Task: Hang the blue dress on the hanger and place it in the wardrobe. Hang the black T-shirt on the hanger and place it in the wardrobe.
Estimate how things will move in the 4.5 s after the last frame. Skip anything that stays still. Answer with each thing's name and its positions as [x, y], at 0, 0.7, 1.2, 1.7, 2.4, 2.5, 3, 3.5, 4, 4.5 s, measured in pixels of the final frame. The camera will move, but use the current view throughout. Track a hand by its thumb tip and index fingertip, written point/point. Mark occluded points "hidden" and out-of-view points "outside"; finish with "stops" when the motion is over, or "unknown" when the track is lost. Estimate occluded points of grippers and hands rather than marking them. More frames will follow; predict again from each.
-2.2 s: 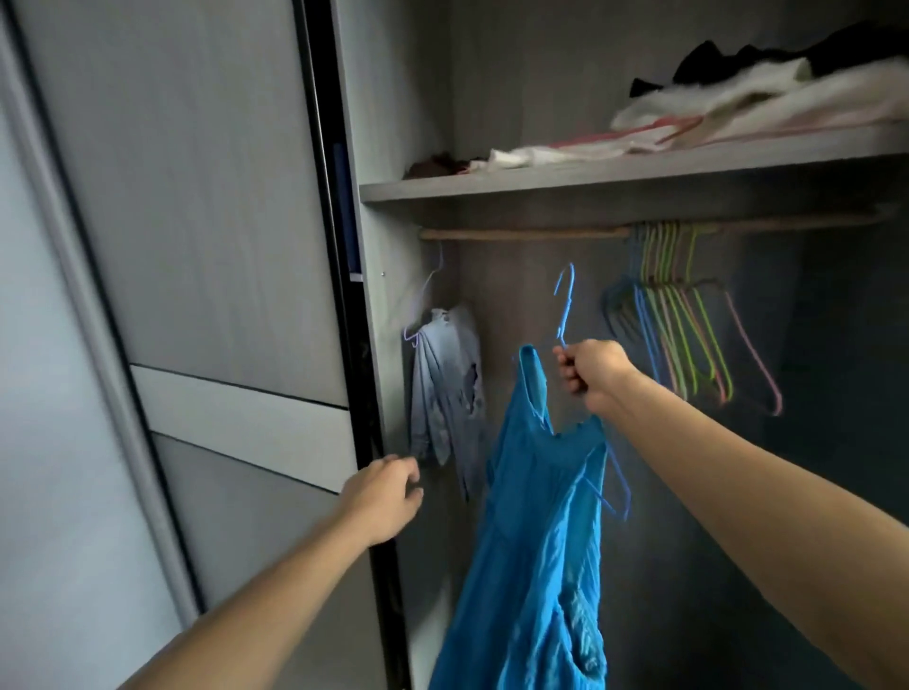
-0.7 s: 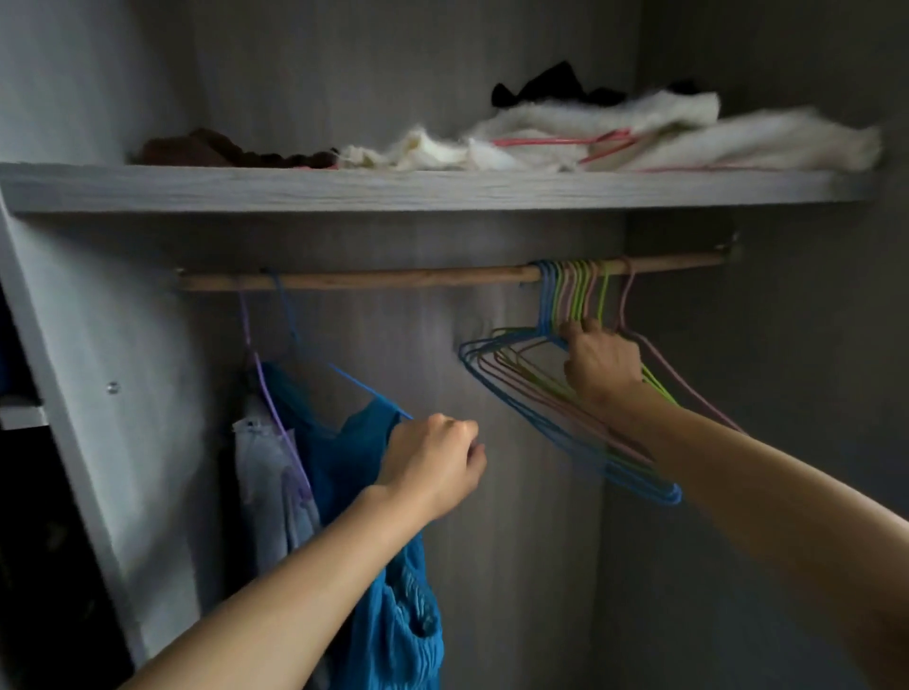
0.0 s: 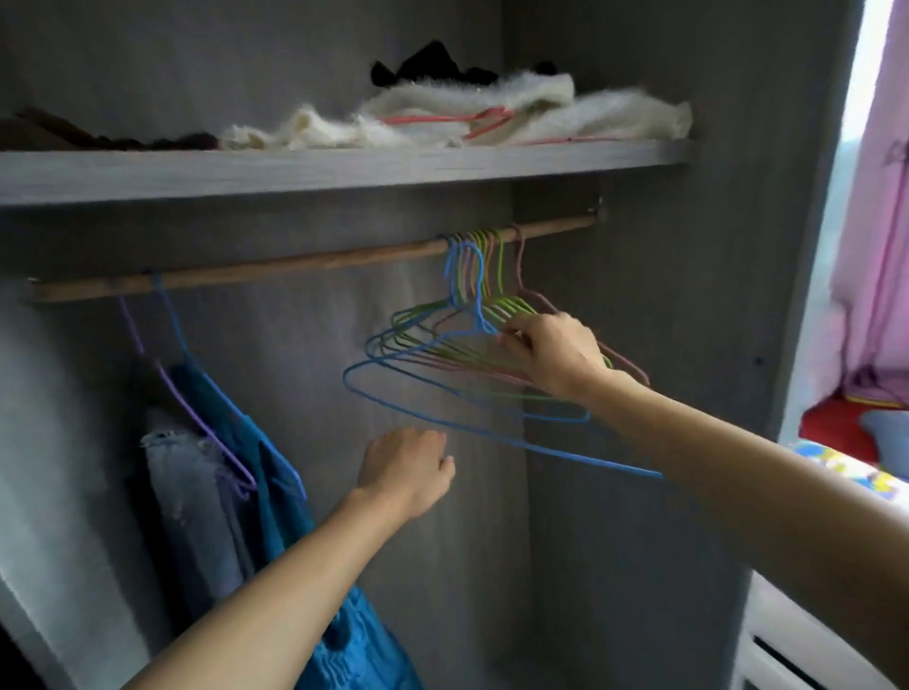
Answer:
blue wire hanger: [490, 384] outside outside outside outside outside outside stops
left hand: [452, 448]/[435, 454] outside outside outside outside outside outside outside outside outside
right hand: [501, 335]/[500, 333] outside outside outside outside outside outside outside outside outside

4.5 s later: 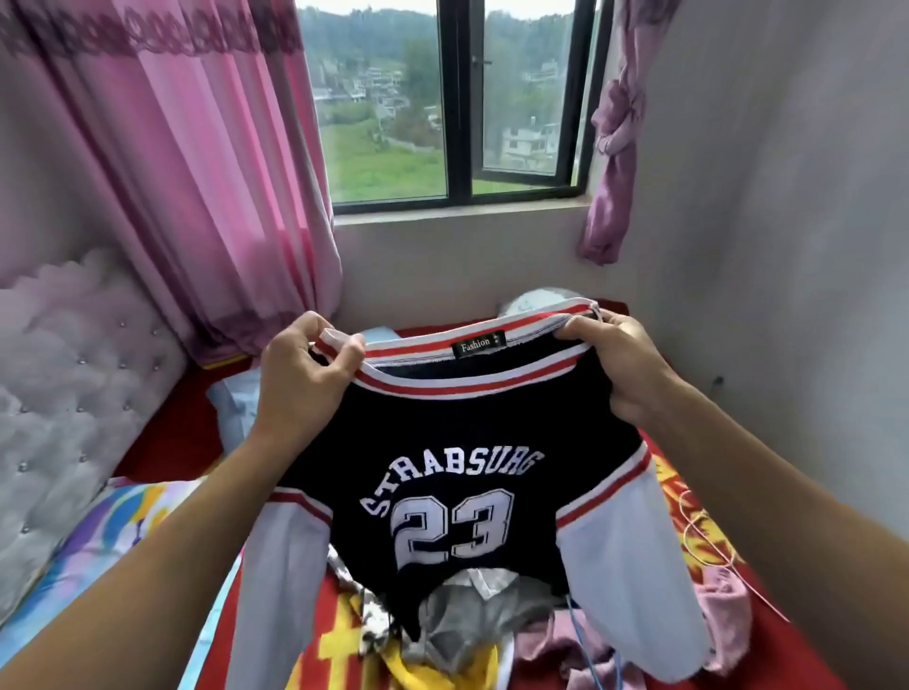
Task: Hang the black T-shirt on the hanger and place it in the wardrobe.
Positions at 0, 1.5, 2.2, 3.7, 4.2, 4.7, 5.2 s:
black number 23 T-shirt: [454, 491] [501, 625] [487, 644] [468, 661] [478, 632] [471, 565] [418, 502]
blue wire hanger: [589, 647] [501, 461] [527, 513] [473, 503] [472, 513] [450, 412] [379, 318]
left hand: [357, 332]/[338, 355] [427, 510]/[434, 518] [424, 512]/[425, 531] [439, 504]/[434, 524] [436, 508]/[411, 530] [366, 438]/[355, 465] [305, 345]/[295, 366]
right hand: [553, 333]/[547, 324] [512, 437]/[509, 437] [501, 476]/[521, 492] [480, 547]/[493, 544] [576, 484]/[561, 482] [509, 403]/[526, 413] [440, 304]/[438, 304]

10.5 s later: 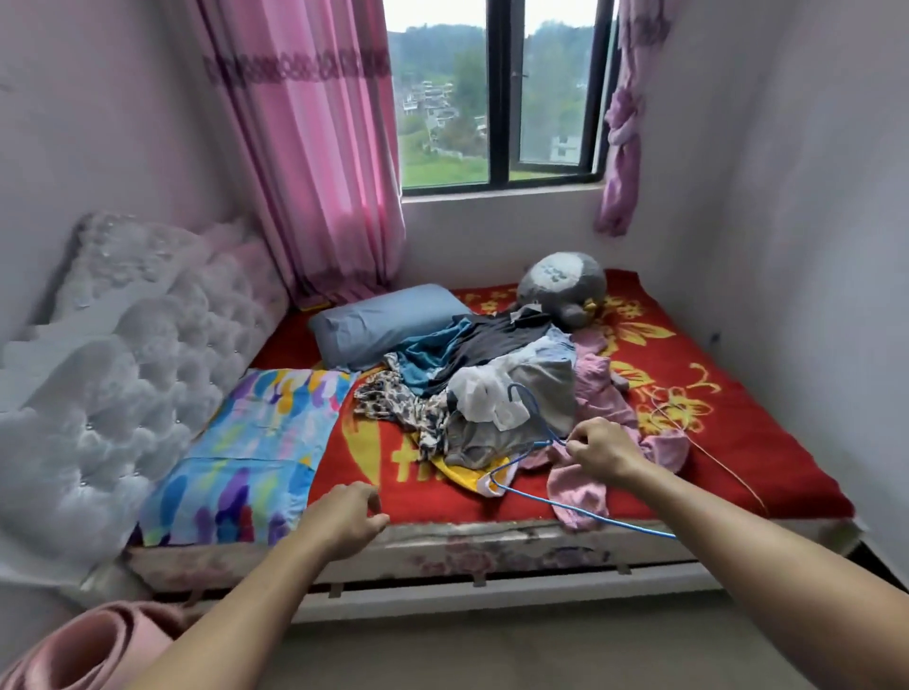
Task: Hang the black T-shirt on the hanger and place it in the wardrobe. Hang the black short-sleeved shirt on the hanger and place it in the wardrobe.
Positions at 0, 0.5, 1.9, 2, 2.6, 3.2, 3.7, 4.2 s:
black ATTACK shirt with teal sleeve: [476, 344] [476, 344] [481, 340] [481, 333] [491, 336] [468, 292] [448, 256] [478, 392]
blue wire hanger: [575, 477] [582, 381] [544, 385] stops
left hand: [390, 516]/[378, 521] [437, 381]/[429, 386] [430, 391]/[429, 396] [436, 376]/[434, 380] [467, 355]/[474, 355] [416, 266]/[422, 264] [390, 170]/[396, 175] [428, 355]/[428, 355]
right hand: [569, 450]/[568, 460] [583, 357]/[578, 360] [487, 352]/[486, 358] [491, 336]/[489, 343] [519, 327]/[520, 325] [509, 243]/[503, 233] [498, 156]/[490, 144] [506, 367]/[510, 364]

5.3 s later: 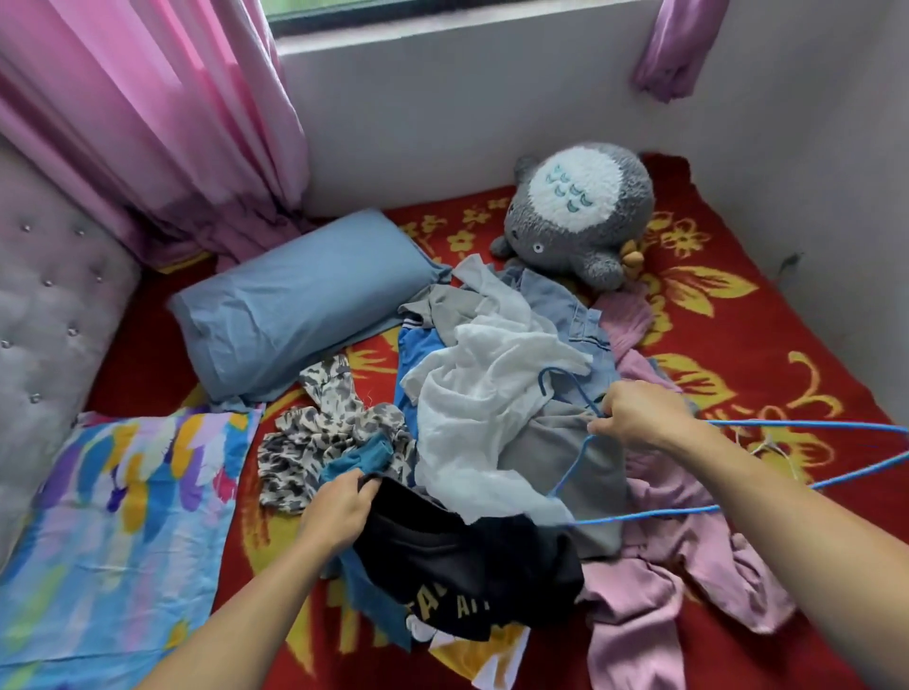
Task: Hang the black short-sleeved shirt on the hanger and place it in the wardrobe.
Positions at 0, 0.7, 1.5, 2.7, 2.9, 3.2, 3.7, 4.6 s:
black ATTACK shirt with teal sleeve: [454, 569] [441, 576] [428, 587] [412, 601] [385, 603] [354, 582] outside hidden
blue wire hanger: [653, 462] [507, 458] [404, 460] [389, 447] [364, 439] [313, 372] outside hidden
left hand: [377, 476]/[367, 497] [346, 459]/[339, 469] [366, 444]/[333, 492] [331, 468]/[306, 499] [276, 482]/[287, 477] [147, 444]/[136, 484] outside unknown
right hand: [586, 419]/[620, 425] [487, 407]/[496, 423] [468, 509]/[487, 506] [464, 478]/[471, 438] [422, 438]/[480, 448] [376, 380]/[467, 398] unknown

